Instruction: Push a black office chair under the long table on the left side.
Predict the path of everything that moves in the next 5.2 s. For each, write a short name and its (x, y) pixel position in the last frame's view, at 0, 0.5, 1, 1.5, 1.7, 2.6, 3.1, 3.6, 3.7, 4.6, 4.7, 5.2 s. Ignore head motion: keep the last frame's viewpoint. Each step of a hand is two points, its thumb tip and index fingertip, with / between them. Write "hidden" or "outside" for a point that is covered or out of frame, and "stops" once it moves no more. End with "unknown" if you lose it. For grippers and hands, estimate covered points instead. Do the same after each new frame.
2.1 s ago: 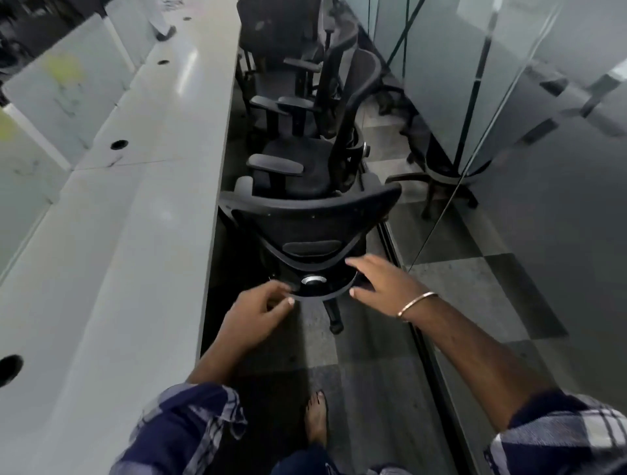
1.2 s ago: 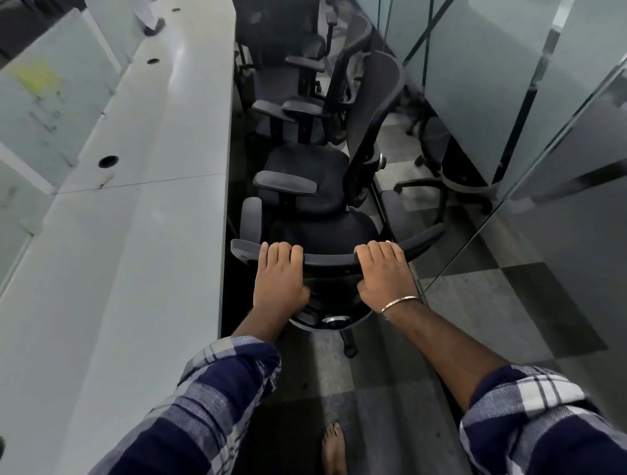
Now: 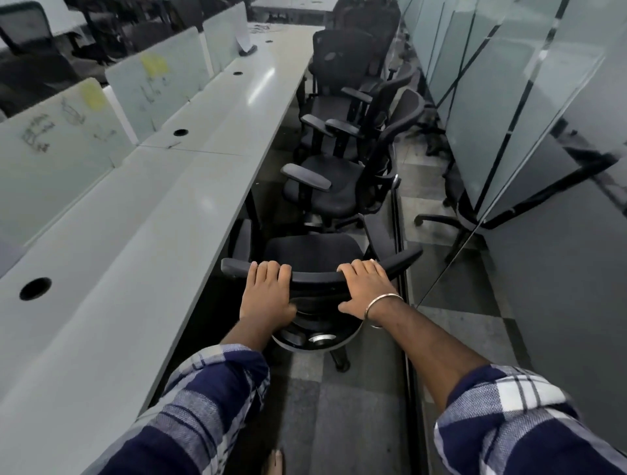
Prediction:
black mesh office chair: (315, 277) (316, 277) (310, 304) (297, 348) (282, 374) outside outside outside outside outside outside outside
left hand: (293, 303)/(286, 271) (290, 293)/(283, 268) (266, 354)/(269, 330) (208, 418)/(222, 408) (184, 474)/(205, 456) outside outside unknown
right hand: (342, 304)/(340, 271) (336, 307)/(339, 274) (331, 361)/(330, 330) (304, 429)/(296, 402) (297, 465)/(290, 433) outside outside outside outside unknown

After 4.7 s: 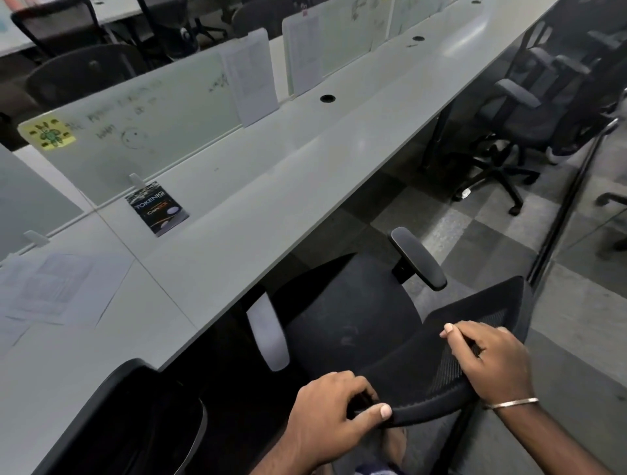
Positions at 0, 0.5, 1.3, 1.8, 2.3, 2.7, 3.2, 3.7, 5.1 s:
black mesh office chair: (377, 343) (374, 351) (378, 348) (380, 350) (383, 352) (383, 352) (368, 346) (372, 328) (318, 278)
left hand: (390, 409)/(371, 390) (310, 349)/(310, 350) (291, 336)/(259, 352) (293, 335)/(259, 351) (301, 376)/(304, 386) (317, 382)/(329, 384) (337, 414)/(342, 379) (348, 392)/(348, 362) (270, 307)/(272, 288)
right hand: (453, 326)/(450, 342) (432, 333)/(431, 328) (408, 270)/(403, 237) (407, 272)/(403, 239) (417, 277)/(402, 264) (451, 344)/(438, 340) (428, 340)/(424, 352) (421, 309)/(417, 315) (322, 226)/(330, 240)

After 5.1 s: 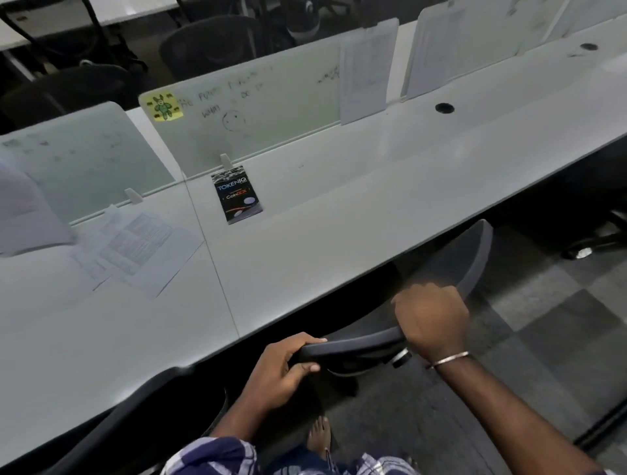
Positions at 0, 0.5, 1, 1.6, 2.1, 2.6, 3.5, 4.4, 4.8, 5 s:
black mesh office chair: (377, 328) (342, 319) (380, 313) (443, 304) (498, 254) hidden hidden hidden hidden hidden
black mesh office chair: (609, 220) (609, 220) (609, 220) (609, 220) (609, 220) (609, 220) (609, 220) outside outside outside
left hand: (317, 361)/(325, 340) (263, 341)/(269, 327) (328, 349)/(324, 327) (506, 296)/(498, 243) (592, 267)/(590, 226) outside outside outside outside outside
right hand: (404, 289)/(408, 306) (357, 303)/(359, 316) (415, 309)/(421, 281) (559, 331)/(574, 309) outside outside outside outside outside outside

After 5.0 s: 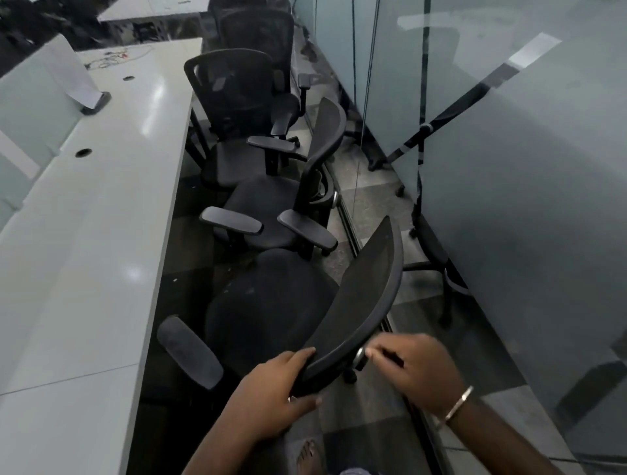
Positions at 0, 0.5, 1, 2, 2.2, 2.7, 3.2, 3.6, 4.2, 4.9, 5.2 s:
black mesh office chair: (304, 318) (302, 323) (314, 365) outside outside outside outside outside hidden outside outside
left hand: (323, 394)/(316, 339) (319, 389)/(316, 364) outside/(276, 465) outside outside outside unknown
right hand: (373, 345)/(375, 352) (361, 327)/(365, 325) (381, 446)/(375, 394) outside outside outside unknown

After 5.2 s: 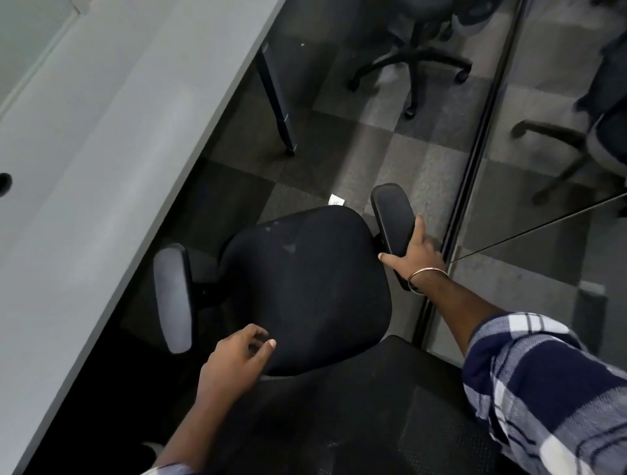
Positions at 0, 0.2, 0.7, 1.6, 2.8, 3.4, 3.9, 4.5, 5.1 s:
black mesh office chair: (323, 338) (320, 336) (324, 337) (309, 336) (301, 328) (303, 369) (303, 369) (311, 382) (314, 332)
left hand: (273, 341)/(268, 339) (275, 348)/(271, 347) (273, 349)/(270, 346) (171, 334)/(142, 344) (173, 348)/(162, 327) outside/(181, 448) outside outside outside
right hand: (380, 258)/(421, 220) (381, 257)/(419, 235) (383, 258)/(422, 233) (217, 340)/(231, 315) (178, 300)/(192, 285) (236, 384)/(247, 347) outside outside outside/(342, 470)

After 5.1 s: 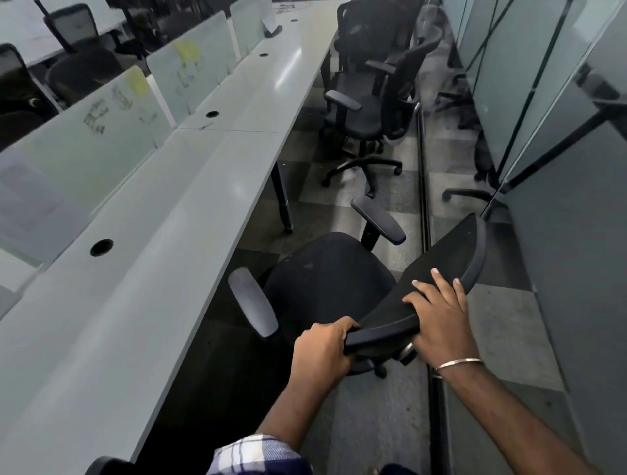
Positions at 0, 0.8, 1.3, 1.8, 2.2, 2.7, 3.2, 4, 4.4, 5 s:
black mesh office chair: (358, 299) (360, 231) (343, 205) (333, 187) (336, 187) (340, 196) (339, 203) (327, 197) (328, 196) (331, 203)
left hand: (356, 351)/(356, 324) (392, 234)/(388, 219) (378, 185)/(371, 178) (362, 166)/(358, 158) (363, 169)/(359, 163) (369, 179)/(367, 169) (361, 189)/(358, 181) (339, 183)/(338, 170) (355, 186)/(351, 171) (370, 188)/(365, 173)
right hand: (425, 332)/(409, 304) (425, 209)/(411, 196) (400, 158)/(388, 153) (383, 142)/(372, 134) (392, 113)/(378, 113) (388, 120)/(383, 105) (389, 129)/(393, 109) (368, 122)/(370, 102) (371, 117)/(371, 98) (371, 123)/(371, 100)

